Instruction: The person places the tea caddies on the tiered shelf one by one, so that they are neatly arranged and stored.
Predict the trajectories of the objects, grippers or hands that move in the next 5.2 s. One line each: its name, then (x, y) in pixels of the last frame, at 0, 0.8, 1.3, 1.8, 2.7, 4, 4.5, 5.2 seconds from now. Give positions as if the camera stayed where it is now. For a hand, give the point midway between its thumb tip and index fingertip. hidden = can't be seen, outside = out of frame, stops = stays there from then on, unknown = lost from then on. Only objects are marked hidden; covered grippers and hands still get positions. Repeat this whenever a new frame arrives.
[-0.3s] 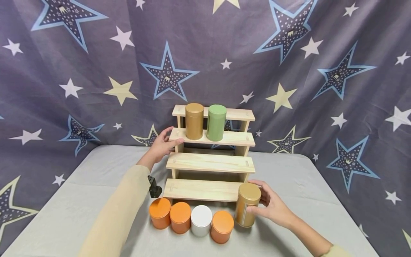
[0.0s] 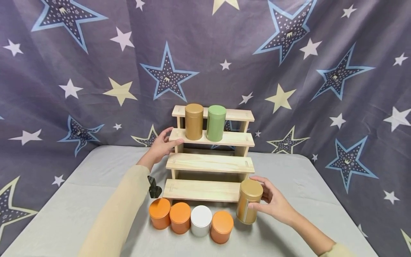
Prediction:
tall gold tea caddy: (249, 201) (254, 180) (257, 163) (257, 153) (255, 134) (242, 124) (239, 124) (238, 124)
right hand: (245, 189) (252, 169) (255, 153) (255, 143) (254, 123) (240, 113) (236, 114) (235, 114)

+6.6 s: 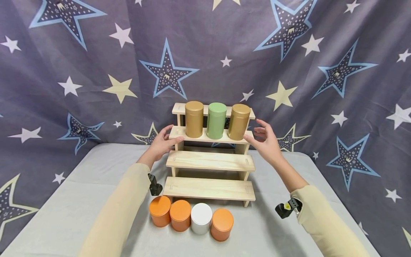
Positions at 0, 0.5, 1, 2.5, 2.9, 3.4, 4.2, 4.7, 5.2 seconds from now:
short orange tea caddy: (222, 224) (222, 224) (222, 224) (222, 224) (222, 224) (221, 224) (226, 215) (228, 205) (226, 190)
right hand: (247, 128) (245, 140) (241, 157) (223, 215) (219, 219) (216, 218) (220, 209) (222, 199) (220, 185)

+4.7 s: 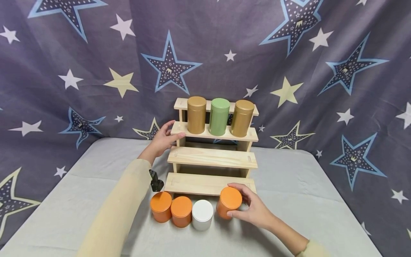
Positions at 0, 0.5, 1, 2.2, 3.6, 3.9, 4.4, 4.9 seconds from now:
short orange tea caddy: (229, 203) (228, 188) (225, 179) (213, 165) (200, 152) (198, 149) (196, 147) (194, 147)
right hand: (224, 197) (222, 183) (220, 174) (207, 160) (194, 146) (192, 143) (190, 142) (189, 141)

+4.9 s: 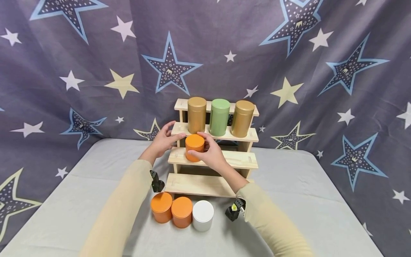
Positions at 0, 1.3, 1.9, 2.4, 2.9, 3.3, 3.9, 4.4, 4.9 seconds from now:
right hand: (190, 142) (189, 142) (193, 143) (202, 149) (207, 157) (208, 170) (207, 191) (205, 205) (204, 210)

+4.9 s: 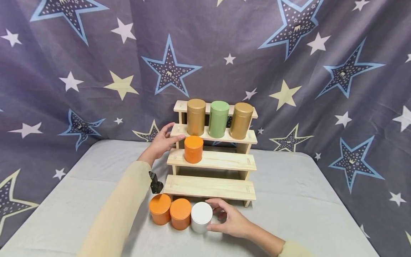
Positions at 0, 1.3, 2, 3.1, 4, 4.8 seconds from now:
short white tea caddy: (202, 217) (204, 215) (215, 196) (223, 167) (220, 154) (218, 152)
right hand: (203, 212) (197, 210) (209, 191) (218, 162) (215, 149) (214, 145)

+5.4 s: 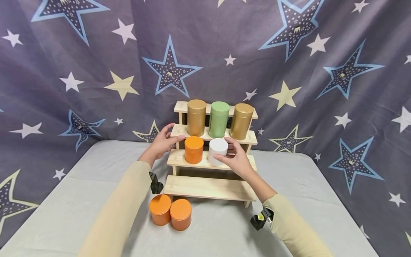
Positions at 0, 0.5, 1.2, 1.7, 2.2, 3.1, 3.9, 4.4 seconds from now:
short orange tea caddy: (161, 210) (161, 210) (161, 210) (161, 210) (161, 210) (161, 210) (161, 209) (158, 201)
left hand: (175, 129) (175, 129) (175, 129) (169, 135) (164, 153) (161, 198) (162, 206) (159, 197)
right hand: (216, 147) (225, 149) (243, 157) stops

